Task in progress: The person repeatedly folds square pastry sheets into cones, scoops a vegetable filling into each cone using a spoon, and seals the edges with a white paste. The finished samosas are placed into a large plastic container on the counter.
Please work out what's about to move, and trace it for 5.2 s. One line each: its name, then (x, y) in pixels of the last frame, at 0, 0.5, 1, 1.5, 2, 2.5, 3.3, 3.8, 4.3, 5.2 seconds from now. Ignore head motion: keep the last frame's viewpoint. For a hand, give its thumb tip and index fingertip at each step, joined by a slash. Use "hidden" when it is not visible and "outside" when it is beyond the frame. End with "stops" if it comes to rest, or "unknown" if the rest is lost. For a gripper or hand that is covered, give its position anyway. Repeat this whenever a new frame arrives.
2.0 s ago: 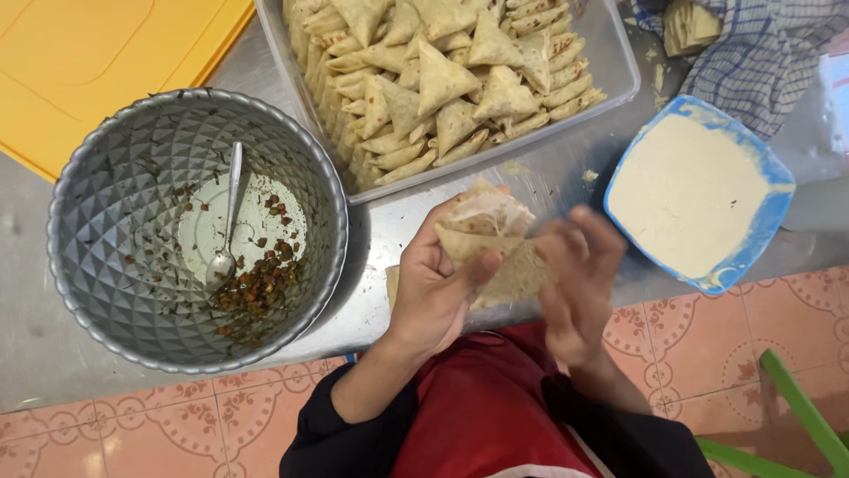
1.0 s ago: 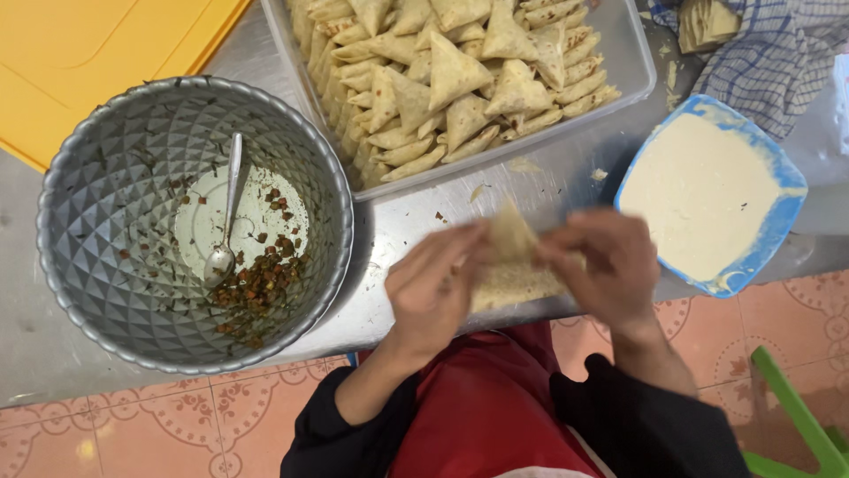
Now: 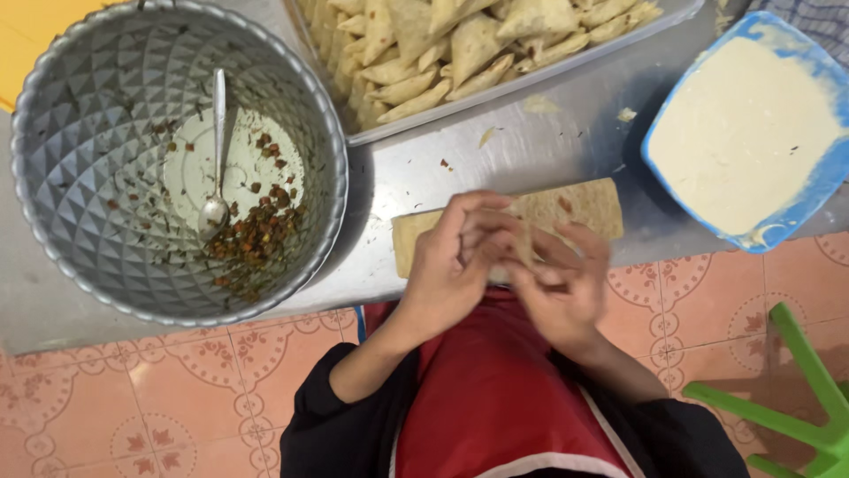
metal spoon: (219, 157) (219, 157) (219, 157) (219, 157) (219, 157) (268, 92) (290, 203) (295, 167) (222, 173) (222, 173)
pastry sheet for a samosa: (523, 242) (616, 208) (616, 217) (522, 261) (358, 365) (17, 381) (38, 340) (112, 297) (271, 267) (568, 159)
left hand: (507, 237)/(509, 202) (597, 216)/(595, 169) (555, 225)/(570, 203) (508, 318)/(533, 279) (409, 402)/(416, 339) (176, 317)/(124, 311) (197, 290)/(130, 282) (261, 277)/(216, 238) (357, 288)/(323, 244) (539, 204)/(540, 176)
right hand: (512, 265)/(560, 221) (610, 217)/(654, 134) (617, 227)/(670, 192) (550, 261)/(588, 245) (283, 203)/(250, 197) (288, 83)/(268, 95) (274, 196)/(272, 197) (338, 195)/(325, 193) (380, 262)/(364, 223) (565, 201)/(580, 161)

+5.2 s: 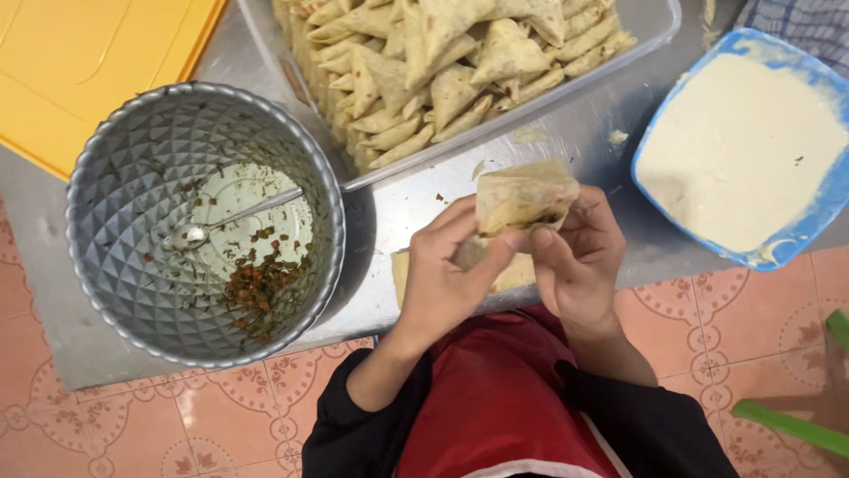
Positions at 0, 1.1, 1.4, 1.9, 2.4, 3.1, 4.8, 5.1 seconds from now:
pastry sheet for a samosa: (524, 199) (511, 275) (499, 253) (498, 287) (476, 229) (473, 250) hidden hidden
left hand: (513, 237)/(513, 210) (494, 292)/(499, 285) (508, 302)/(477, 272) (508, 323)/(520, 241) (487, 253)/(479, 205) (475, 279)/(479, 211) (329, 56)/(309, 52) (549, 296)/(536, 257)
right hand: (545, 230)/(557, 191) (541, 251)/(558, 195) (510, 278)/(540, 217) (520, 312)/(526, 292) (706, 224)/(702, 202) (564, 229)/(490, 224) (595, 222)/(603, 202) (570, 267)/(586, 250)

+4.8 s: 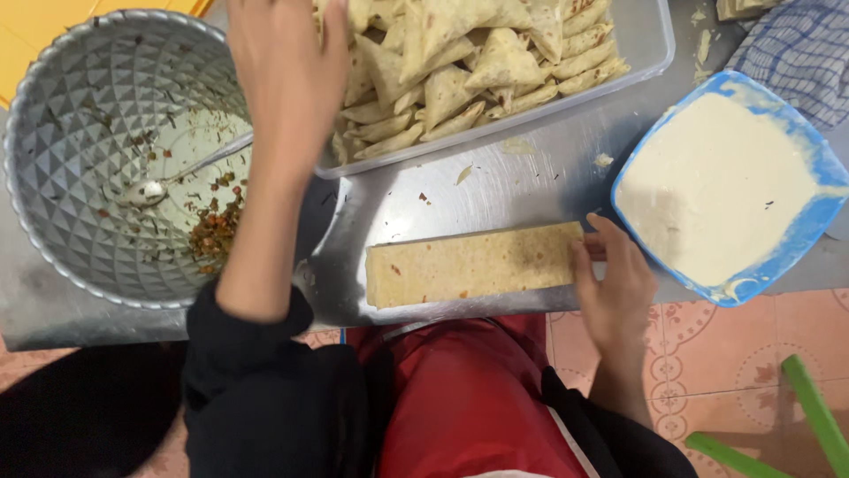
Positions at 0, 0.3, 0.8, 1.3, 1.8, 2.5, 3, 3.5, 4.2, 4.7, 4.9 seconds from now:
metal spoon: (190, 169) (190, 169) (190, 169) (190, 169) (190, 169) (190, 169) (190, 169) (190, 169) (151, 144) (194, 116) (206, 114)
pastry sheet for a samosa: (475, 264) (528, 268) (518, 290) (414, 283) (435, 246) (464, 254) (437, 265) (381, 320) (153, 365) (161, 356) (152, 361)
left hand: (346, 41)/(326, 34) (532, 312)/(523, 272) (514, 301)/(510, 267) (330, 306)/(311, 283) (402, 290)/(374, 278) (404, 291)/(402, 275) (374, 350)/(363, 305) (363, 402)/(368, 370) (160, 352)/(134, 346) (159, 342)/(137, 335) (158, 338)/(129, 332)
right hand: (580, 246)/(591, 227) (552, 287)/(569, 272) (529, 280)/(540, 258) (602, 237)/(620, 224) (452, 243)/(471, 215) (474, 266)/(508, 219) (433, 270)/(439, 246) (246, 253)/(225, 254) (168, 144)/(119, 142) (213, 113)/(162, 123) (224, 111)/(182, 122)

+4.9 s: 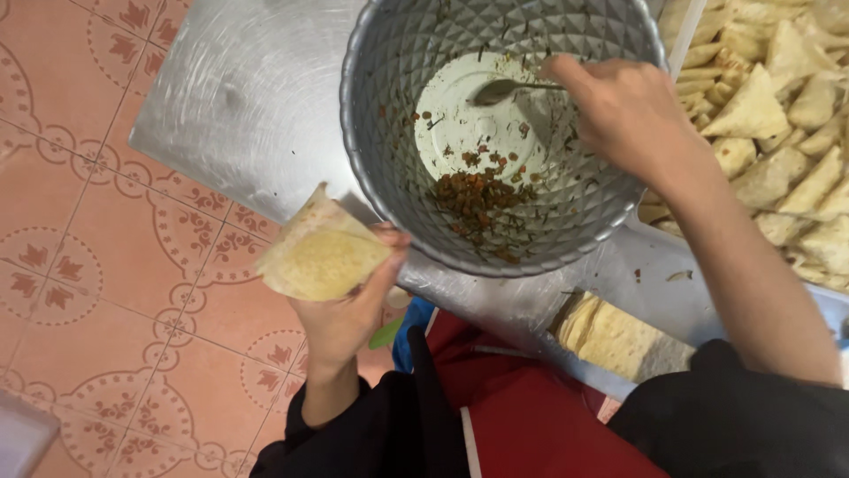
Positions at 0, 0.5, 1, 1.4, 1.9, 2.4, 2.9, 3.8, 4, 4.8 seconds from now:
metal spoon: (537, 86) (521, 227) (614, 206) (568, 172) (525, 140) stops
pastry sheet for a samosa: (320, 252) (370, 227) (504, 208) (524, 222) (616, 259) (642, 256) (596, 238) (685, 323) (708, 329) (747, 390)
left hand: (401, 257)/(388, 236) (441, 228)/(424, 202) (513, 252)/(511, 228) (549, 264)/(553, 228) (585, 277)/(601, 244) (642, 285)/(665, 264) (580, 273)/(577, 244) (684, 349)/(678, 334) (705, 345)/(695, 350) (738, 429)/(740, 399)
right hand: (583, 108)/(544, 87) (561, 227)/(545, 210) (700, 265)/(710, 266) (649, 226)/(650, 212) (637, 298)/(628, 259) (641, 286)/(630, 246) (610, 260)/(622, 225) (677, 366)/(766, 348) (698, 368)/(772, 353) (725, 409)/(787, 391)

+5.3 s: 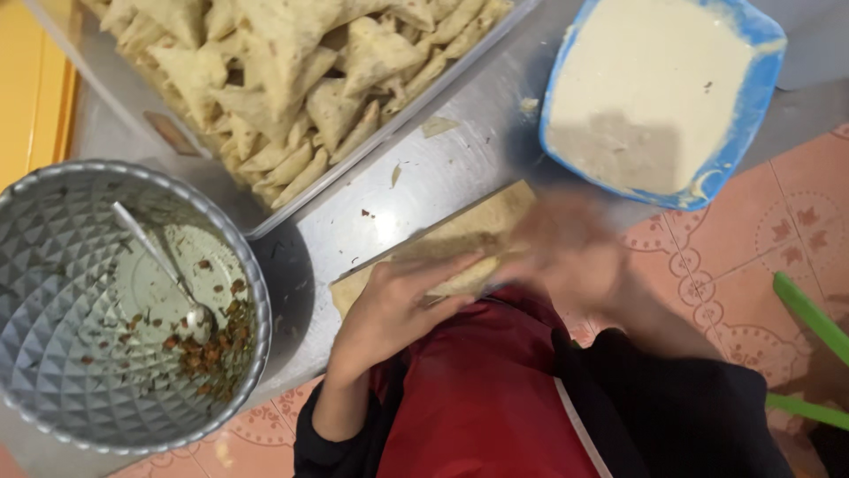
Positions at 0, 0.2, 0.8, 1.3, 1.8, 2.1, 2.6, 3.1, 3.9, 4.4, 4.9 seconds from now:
pastry sheet for a samosa: (467, 272) (470, 255) (351, 300) (329, 278) (364, 317) (327, 329) hidden hidden hidden hidden hidden
pastry sheet for a samosa: (444, 239) (444, 239) (444, 239) (444, 239) (444, 239) (444, 239) (444, 239) (444, 242) (502, 237) (520, 301) (436, 270)
left hand: (473, 303)/(478, 241) (474, 271)/(456, 228) (468, 285)/(448, 211) (421, 257)/(402, 202) (423, 287)/(429, 253) (411, 285)/(406, 265) (387, 293)/(350, 270) (364, 291)/(363, 275) (492, 257)/(475, 196) (466, 272)/(467, 246) (385, 354)/(358, 292)
right hand: (504, 257)/(528, 194) (595, 158)/(600, 109) (552, 225)/(493, 242) (448, 324)/(440, 256) (473, 241)/(476, 195) (460, 265)/(451, 212) outside (440, 299)/(433, 262) (518, 255)/(530, 184) (547, 279)/(555, 290) (471, 286)/(488, 237)

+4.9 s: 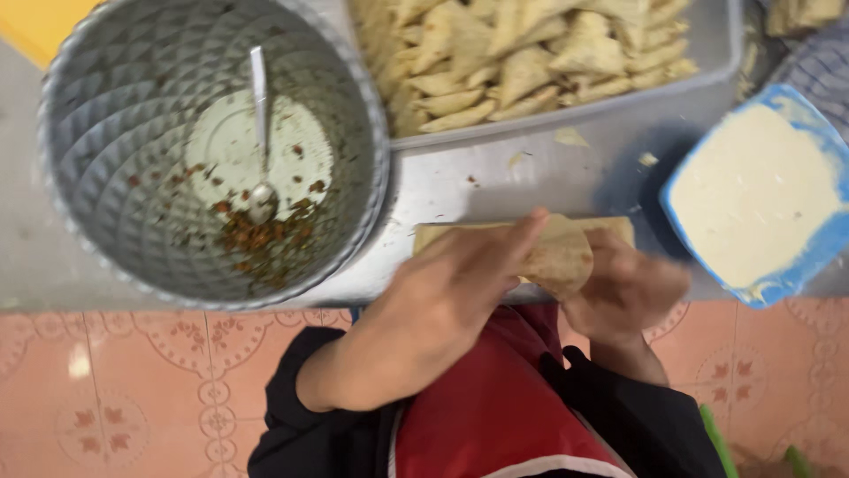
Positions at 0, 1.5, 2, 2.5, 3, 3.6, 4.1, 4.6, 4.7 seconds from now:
metal spoon: (261, 133) (261, 133) (219, 126) (323, 206) (312, 190) (325, 206) (304, 158) (285, 116) (285, 116)
pastry sheet for a samosa: (554, 252) (184, 327) (162, 364) (127, 289) (155, 253) (220, 213) (274, 228) (502, 203) (521, 196)
left hand: (501, 301)/(536, 228) (270, 380)/(253, 346) (256, 357)/(207, 326) (229, 265)/(184, 250) (252, 248)/(195, 220) (302, 250)/(262, 212) (325, 259)/(294, 220) (488, 281)/(470, 218) (502, 258)/(509, 209)
right hand: (554, 286)/(607, 246) (330, 136)/(271, 122) (249, 104)/(218, 109) (354, 174)/(331, 174) (353, 160)/(333, 154) (404, 182)/(399, 185) (377, 224)/(352, 177) (532, 247)/(523, 202) (544, 246)/(538, 202)

